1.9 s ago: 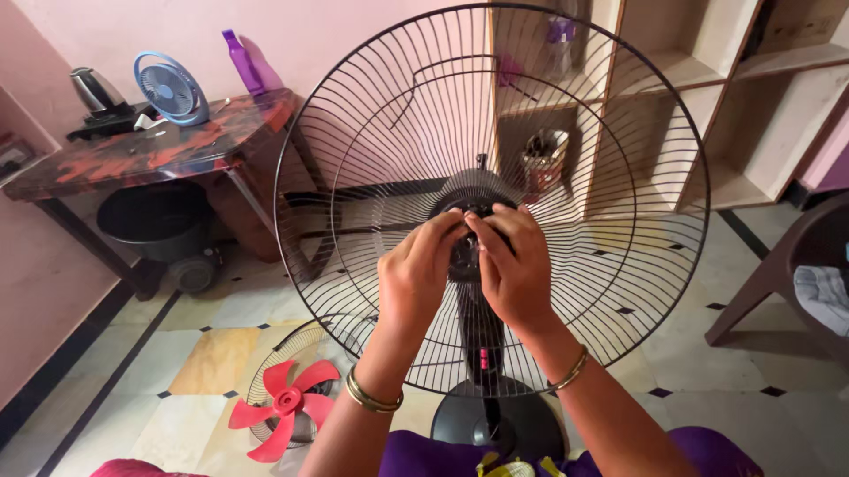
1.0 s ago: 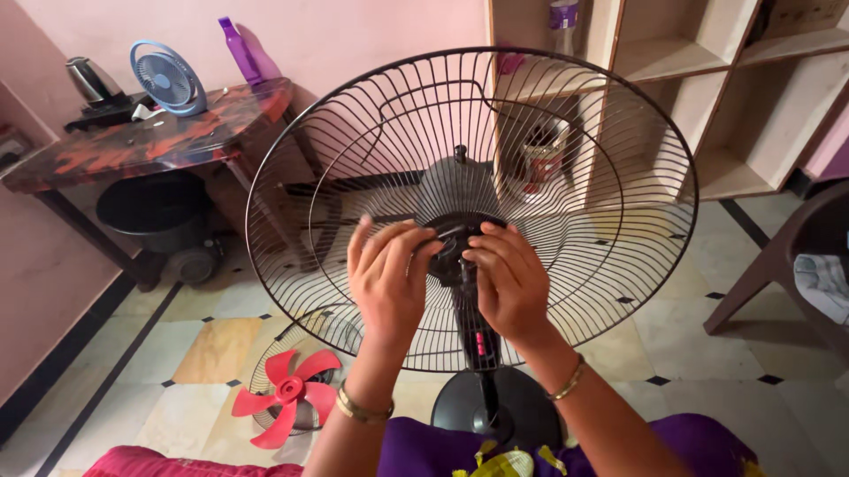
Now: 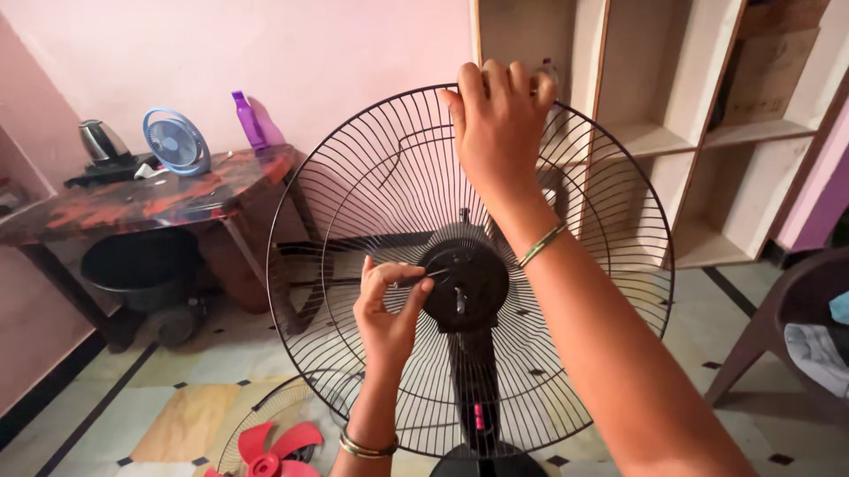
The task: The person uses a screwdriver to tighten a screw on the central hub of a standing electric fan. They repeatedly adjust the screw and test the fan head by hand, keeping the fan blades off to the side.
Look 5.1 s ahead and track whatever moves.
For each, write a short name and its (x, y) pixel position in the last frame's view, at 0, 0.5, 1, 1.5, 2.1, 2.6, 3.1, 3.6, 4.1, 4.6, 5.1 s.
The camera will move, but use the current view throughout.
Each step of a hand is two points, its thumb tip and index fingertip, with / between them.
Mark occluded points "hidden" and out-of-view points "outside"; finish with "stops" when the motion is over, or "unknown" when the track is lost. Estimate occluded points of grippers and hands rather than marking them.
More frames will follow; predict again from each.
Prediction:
small black screwdriver: (421, 278) (421, 277) (428, 275) (432, 270) (447, 279) (444, 283) (442, 286) (439, 287) stops
left hand: (428, 282)/(417, 274) (432, 268)/(444, 259) (437, 267)/(444, 263) (447, 264)/(446, 255) (462, 274)/(459, 260) (464, 270)/(463, 261) (464, 271)/(457, 263) (460, 271)/(452, 264) (476, 275)/(443, 281) (454, 275)/(461, 266) (451, 273)/(448, 268)

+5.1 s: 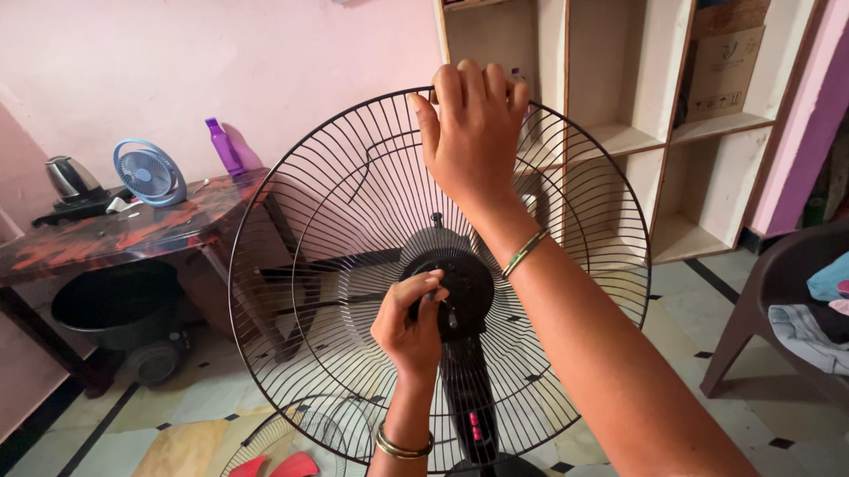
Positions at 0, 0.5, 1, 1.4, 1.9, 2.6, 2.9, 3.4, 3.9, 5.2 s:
right hand: (412, 95)/(442, 93) (414, 95)/(443, 93) (414, 97)/(443, 93) (416, 96)/(443, 95) (417, 97)/(444, 91) (416, 96)/(445, 92) (416, 97)/(446, 95) (416, 97)/(446, 95) (417, 96)/(445, 97) (414, 316)/(426, 301)

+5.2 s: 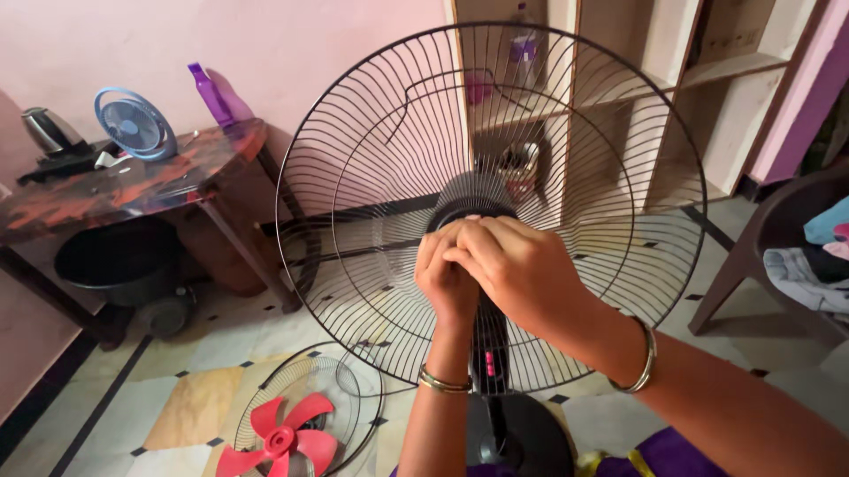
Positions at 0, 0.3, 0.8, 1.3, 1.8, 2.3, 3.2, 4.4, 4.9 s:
black pedestal fan with wire grille: (478, 238) (478, 245) (478, 246) (477, 245) (476, 242) (478, 240) (481, 242) (491, 227) (490, 227)
small black screwdriver: hidden hidden hidden hidden hidden hidden (469, 244) (534, 203) (525, 214)
left hand: (472, 235)/(469, 224) (474, 236)/(470, 234) (473, 243)/(465, 236) (470, 242)/(463, 235) (468, 240)/(467, 232) (465, 244)/(462, 230) (484, 239)/(464, 221) (528, 264)/(467, 177) (526, 235)/(448, 175)
right hand: (454, 254)/(466, 239) (474, 268)/(456, 243) (477, 270)/(457, 256) (474, 272)/(459, 258) (477, 261)/(474, 258) (478, 253)/(472, 244) (482, 246)/(488, 239) (548, 210)/(563, 202) (536, 217)/(539, 206)

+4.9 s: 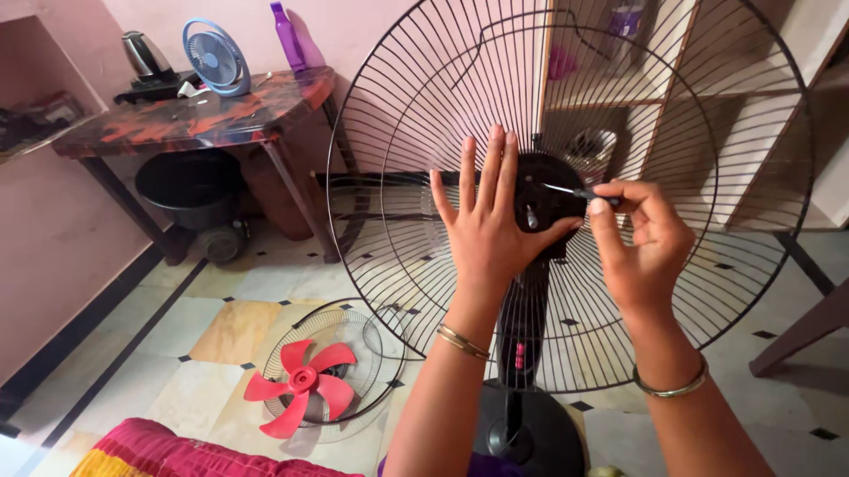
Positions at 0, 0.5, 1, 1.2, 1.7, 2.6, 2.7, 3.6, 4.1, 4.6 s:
small black screwdriver: (584, 195) (560, 184) (552, 188) (541, 188) (542, 185) (546, 180) (546, 180) hidden hidden hidden
left hand: (580, 219)/(506, 137) (570, 207)/(502, 133) (559, 199)/(503, 134) (557, 200)/(503, 134) (542, 201)/(505, 137) (574, 217)/(500, 138) (576, 217)/(501, 139) (530, 185)/(539, 165) (521, 186)/(523, 166) (523, 185)/(524, 170)
right hand: (595, 200)/(603, 188) (571, 188)/(576, 178) (545, 187)/(561, 186) (542, 195)/(546, 188) (541, 197)/(540, 199) (562, 191)/(560, 182) (566, 194)/(558, 181) (561, 193)/(557, 193) (515, 195)/(532, 172) (521, 192)/(538, 193)

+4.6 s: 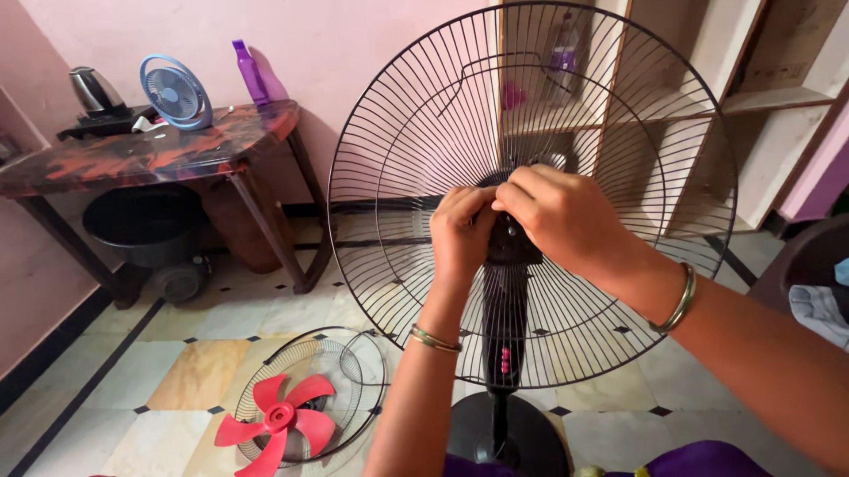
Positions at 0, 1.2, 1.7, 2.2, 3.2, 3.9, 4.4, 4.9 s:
small black screwdriver: hidden (518, 180) (529, 214) (526, 216) (511, 215) (521, 179) (521, 201) hidden
left hand: (499, 202)/(499, 188) (519, 219)/(477, 153) (496, 225)/(471, 181) (494, 231)/(477, 192) (497, 231)/(483, 192) (488, 199)/(513, 178) (478, 186)/(496, 168) (495, 218)/(501, 198)
right hand: (500, 207)/(514, 207) (526, 180)/(539, 171) (539, 216)/(556, 209) (531, 224)/(553, 215) (514, 239)/(529, 223) (517, 194)/(536, 180) (516, 212)/(536, 201) (489, 217)/(503, 201)

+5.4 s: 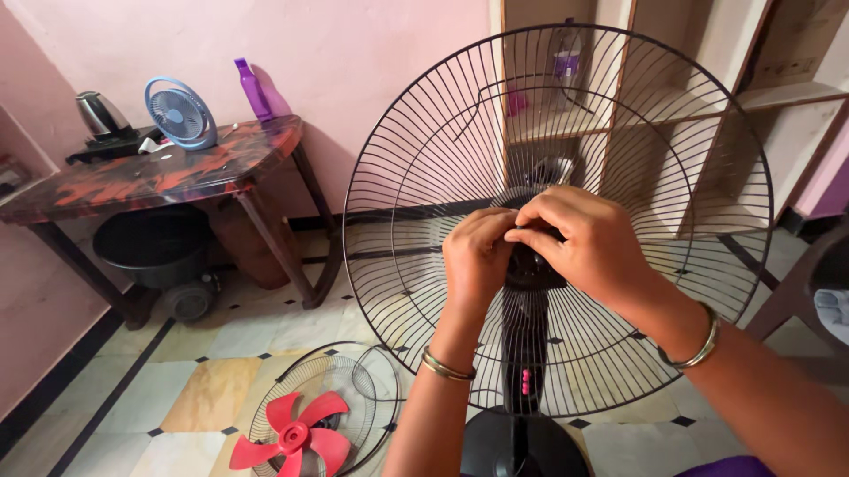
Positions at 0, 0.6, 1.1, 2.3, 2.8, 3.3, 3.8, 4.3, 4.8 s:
left hand: (518, 227)/(516, 214) (500, 227)/(497, 210) (487, 219)/(494, 204) (518, 224)/(514, 214) (510, 229)/(518, 201) (521, 218)/(517, 207) (519, 229)/(522, 204) stops
right hand: (511, 234)/(532, 220) (519, 229)/(517, 223) (548, 226)/(544, 216) (518, 230)/(541, 213) (528, 225)/(521, 219) (526, 231)/(533, 208) (525, 225)/(534, 215) (528, 234)/(535, 200) (524, 224)/(536, 213)

